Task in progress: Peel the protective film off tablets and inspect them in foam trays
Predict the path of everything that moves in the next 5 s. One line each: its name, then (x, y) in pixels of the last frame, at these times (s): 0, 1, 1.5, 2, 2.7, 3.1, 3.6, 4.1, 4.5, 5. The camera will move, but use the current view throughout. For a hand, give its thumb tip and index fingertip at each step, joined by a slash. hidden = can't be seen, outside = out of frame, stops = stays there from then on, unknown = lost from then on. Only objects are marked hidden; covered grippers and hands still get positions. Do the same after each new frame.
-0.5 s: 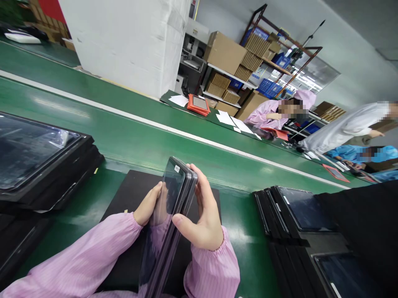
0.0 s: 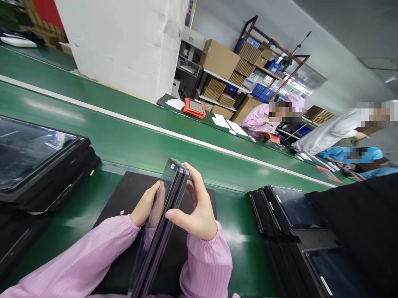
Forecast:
grey tablet: (164, 232) (172, 231) (174, 227) (174, 233) (182, 204) (185, 224) (199, 226) (207, 220) (203, 213) (181, 188)
grey tablet: (155, 227) (162, 226) (163, 223) (161, 224) (166, 203) (168, 223) (176, 222) (181, 214) (180, 209) (170, 188)
left hand: (163, 182)/(166, 186) (161, 179)/(163, 188) (162, 178)/(166, 185) (160, 170)/(166, 179) (161, 160)/(163, 172) (166, 166)/(167, 178) (175, 170)/(178, 178) (182, 170)/(184, 177) (179, 168)/(180, 177) unknown
right hand: (159, 218)/(182, 164) (183, 197)/(187, 163) (191, 181)/(189, 158) (178, 235)/(189, 175) (169, 288)/(186, 180) (183, 238)/(186, 201) (200, 234)/(202, 205) (208, 224)/(212, 202) (205, 218)/(209, 197) (185, 187)/(184, 187)

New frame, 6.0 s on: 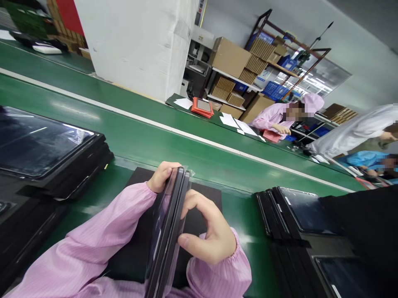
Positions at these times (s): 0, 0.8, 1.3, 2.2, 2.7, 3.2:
grey tablet: (174, 233) (177, 227) (181, 219) (194, 232) (176, 204) (160, 187)
grey tablet: (162, 230) (165, 224) (168, 217) (178, 226) (165, 204) (154, 188)
left hand: (174, 168)/(176, 180) (175, 163)/(171, 176) (174, 161)/(173, 174) (178, 170)/(181, 170) unknown
right hand: (176, 240)/(183, 225) (178, 228)/(186, 216) (182, 218)/(189, 209) (176, 218)/(186, 183) (154, 263)/(175, 196) (137, 245)/(162, 188)

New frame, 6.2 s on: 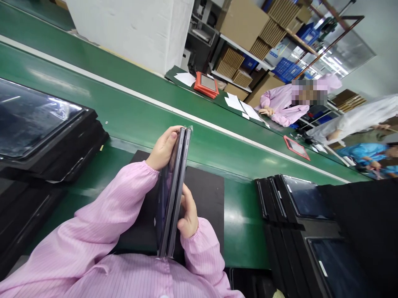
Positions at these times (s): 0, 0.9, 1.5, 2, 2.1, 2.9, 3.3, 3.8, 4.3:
grey tablet: (178, 193) (179, 213) (185, 224) (184, 225) (184, 225) (184, 236) (187, 238) (189, 239) (186, 241)
grey tablet: (168, 192) (168, 210) (172, 220) (172, 222) (172, 222) (171, 232) (173, 234) (175, 235) (171, 237)
left hand: (176, 132)/(184, 130) (189, 172)/(195, 142) (193, 195)/(206, 156) (193, 207)/(209, 159) (194, 207)/(209, 160) (200, 196)/(206, 166) (204, 203)/(207, 171) (205, 205)/(209, 173) (204, 195)/(205, 170)

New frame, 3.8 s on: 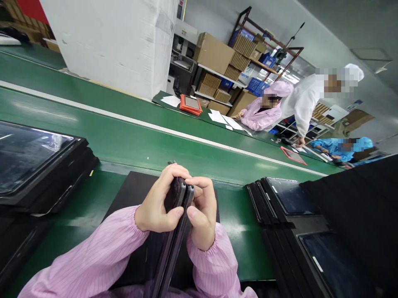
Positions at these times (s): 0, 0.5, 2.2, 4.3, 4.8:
grey tablet: (175, 242) (172, 243) (177, 213) (159, 206) (166, 194)
grey tablet: (163, 240) (160, 242) (165, 212) hidden hidden
clear protective film: hidden hidden hidden (159, 206) (166, 194)
left hand: (187, 210)/(190, 182) (185, 201)/(186, 180) (165, 156)/(166, 170) (133, 199)/(155, 204) (162, 217)/(159, 204)
right hand: (184, 206)/(186, 186) (186, 199)/(183, 183) (158, 241)/(178, 199) (182, 221)/(175, 215) (192, 200)/(192, 196)

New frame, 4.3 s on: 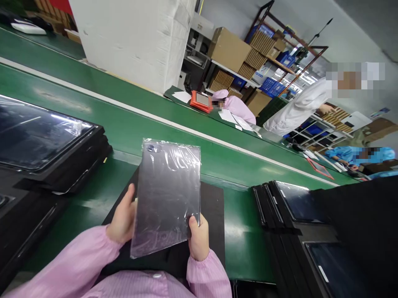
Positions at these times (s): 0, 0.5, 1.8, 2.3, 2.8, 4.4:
grey tablet: (168, 197) (175, 187) (176, 187) (170, 186) (164, 185) (199, 203)
clear protective film: (168, 197) (175, 186) hidden (115, 231) (142, 176) hidden
left hand: (145, 187)/(165, 195) (170, 208)/(167, 195) (159, 213)/(163, 200) unknown
right hand: (189, 214)/(182, 208) (199, 196)/(199, 191) unknown

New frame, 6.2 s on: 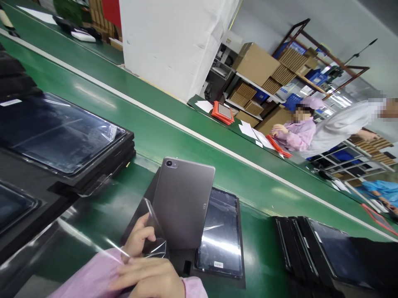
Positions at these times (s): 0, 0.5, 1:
grey tablet: hidden (177, 205) (187, 219)
clear protective film: hidden (181, 207) (188, 218)

